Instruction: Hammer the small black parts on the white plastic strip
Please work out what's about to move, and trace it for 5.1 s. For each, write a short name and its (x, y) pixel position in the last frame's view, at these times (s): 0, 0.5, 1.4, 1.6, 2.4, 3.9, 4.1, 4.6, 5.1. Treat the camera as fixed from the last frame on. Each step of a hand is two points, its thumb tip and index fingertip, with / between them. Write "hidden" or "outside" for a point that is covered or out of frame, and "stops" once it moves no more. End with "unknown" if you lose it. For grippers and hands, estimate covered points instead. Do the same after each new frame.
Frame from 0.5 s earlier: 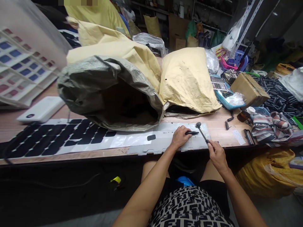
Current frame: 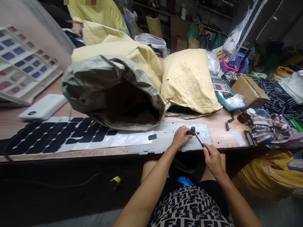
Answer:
small metal hammer: (199, 139) (209, 126) (207, 124) (207, 124) (207, 124) (210, 130) (204, 140) (198, 141) (208, 124)
small black oblong part: (192, 133) (193, 133) (203, 164) hidden hidden hidden hidden hidden hidden
left hand: (191, 135)/(191, 133) (191, 134)/(192, 132) (197, 162)/(199, 160) (195, 167)/(196, 164) (140, 112)/(134, 113) (192, 134)/(192, 133) stops
right hand: (206, 148)/(202, 144) (213, 134)/(213, 130) (211, 131)/(212, 129) (211, 131)/(212, 129) (211, 131)/(212, 129) (214, 138)/(211, 135) (210, 148)/(206, 144) (205, 148)/(202, 145) (212, 130)/(212, 127)

